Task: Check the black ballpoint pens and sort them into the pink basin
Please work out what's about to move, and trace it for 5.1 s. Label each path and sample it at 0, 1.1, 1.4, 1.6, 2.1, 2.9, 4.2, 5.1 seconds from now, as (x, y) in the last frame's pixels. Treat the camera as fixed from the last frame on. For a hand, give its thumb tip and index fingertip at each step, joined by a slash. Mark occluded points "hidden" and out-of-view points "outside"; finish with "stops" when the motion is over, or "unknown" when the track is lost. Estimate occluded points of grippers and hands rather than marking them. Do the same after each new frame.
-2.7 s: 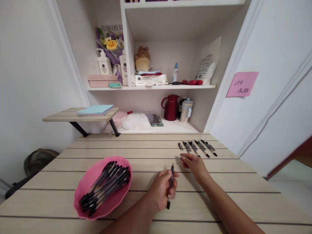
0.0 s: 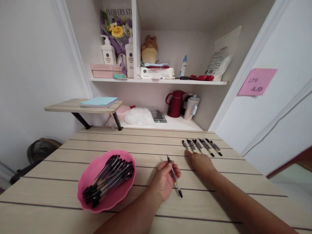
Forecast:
black ballpoint pen: (175, 176) (183, 146) stops
black ballpoint pen: hidden hidden hidden hidden hidden hidden (94, 155) (168, 174)
clear and black pen cap: hidden hidden hidden hidden hidden hidden (99, 148) (176, 159)
left hand: (172, 164)/(172, 163) (168, 161)/(169, 159) (169, 162)/(170, 160) (169, 161)/(170, 160) (171, 163)/(170, 160) (110, 173)/(112, 166) (92, 159)/(93, 162) (176, 174)/(175, 171)
right hand: (194, 159)/(188, 155) (186, 152)/(187, 154) (186, 151)/(187, 154) (185, 152)/(187, 155) (183, 158)/(183, 159) (188, 154)/(185, 153) (131, 187)/(130, 180) (173, 151)/(167, 157)

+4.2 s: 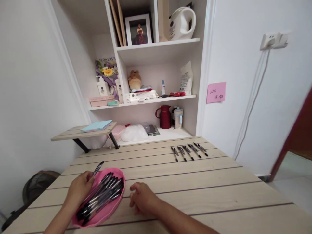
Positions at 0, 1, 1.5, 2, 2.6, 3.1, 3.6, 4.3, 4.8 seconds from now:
black ballpoint pen: (95, 173) (159, 180) (157, 183) stops
clear and black pen cap: (99, 166) (161, 164) (166, 162) (167, 157) (167, 152) stops
left hand: (94, 177)/(94, 179) (165, 177)/(165, 176) (161, 176)/(162, 171) (160, 175)/(162, 171) (160, 175)/(162, 172) (160, 175)/(163, 171) (159, 175)/(162, 171) (161, 175)/(163, 175) (160, 173)/(163, 176)
right hand: (128, 197)/(127, 191) (161, 159)/(158, 165) (168, 155)/(165, 160) (167, 161)/(169, 160) (169, 154)/(169, 153) (178, 152)/(180, 154) (177, 160)/(179, 160) (160, 159)/(163, 168) (160, 162)/(162, 170)

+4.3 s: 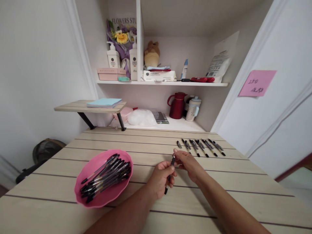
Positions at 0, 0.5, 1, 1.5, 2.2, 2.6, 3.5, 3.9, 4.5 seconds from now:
right hand: (175, 150)/(176, 159) (176, 153)/(176, 161) (178, 153)/(174, 156) (177, 156)/(175, 158) (187, 153)/(188, 153) (186, 151)/(184, 150) (193, 151)/(191, 150) (188, 151)/(189, 155) (181, 148)/(183, 150)

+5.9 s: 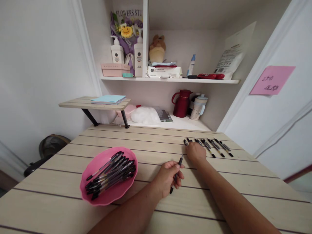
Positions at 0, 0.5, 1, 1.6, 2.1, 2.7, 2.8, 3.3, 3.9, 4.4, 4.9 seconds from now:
black ballpoint pen: (176, 174) (176, 174) (176, 175) (177, 174) (176, 168) (184, 145) (185, 145) (185, 144) (187, 146) stops
right hand: (188, 147)/(190, 149) (194, 148)/(195, 150) (192, 149)/(192, 151) (191, 154)/(189, 153) (183, 176)/(182, 171) (187, 154)/(187, 157) (189, 152)/(188, 153) (188, 151)/(189, 152) (190, 154)/(192, 155) (188, 162)/(188, 162) (191, 212)/(187, 214)

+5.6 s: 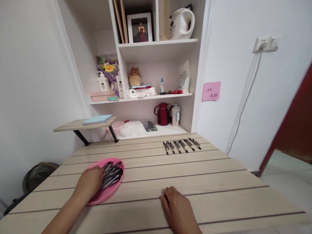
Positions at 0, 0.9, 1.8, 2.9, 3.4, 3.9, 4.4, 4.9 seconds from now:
black ballpoint pen: hidden (160, 173) (157, 180) (155, 172) (156, 172) (155, 172) (154, 174) (154, 174)
clear and black pen cap: hidden (161, 166) (172, 157) hidden hidden (161, 147) stops
left hand: (105, 173)/(104, 177) (164, 171)/(164, 173) (161, 173)/(164, 171) (157, 166)/(161, 165) (158, 166)/(161, 165) (157, 165)/(161, 165) (157, 164)/(157, 169) (156, 163)/(158, 168)
right hand: (166, 196)/(165, 202) (161, 157)/(159, 160) (176, 152)/(173, 151) unknown

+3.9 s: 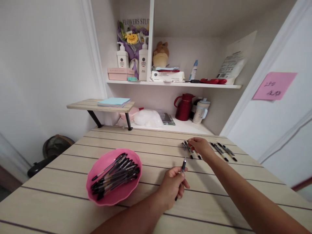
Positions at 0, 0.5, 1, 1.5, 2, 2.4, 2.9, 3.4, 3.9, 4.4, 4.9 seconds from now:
black ballpoint pen: (180, 179) (184, 185) (187, 185) (186, 186) (185, 187) (186, 187) (184, 185) (181, 184) (181, 182) (173, 171) (179, 153)
left hand: (185, 173)/(187, 171) (186, 172)/(183, 176) (186, 170)/(185, 176) (186, 171)/(186, 176) (185, 171)/(186, 177) (186, 173)/(187, 179) (184, 172)/(187, 177) (184, 172)/(187, 177) (183, 172)/(186, 176) (170, 161)/(170, 161) (166, 158)/(170, 158)

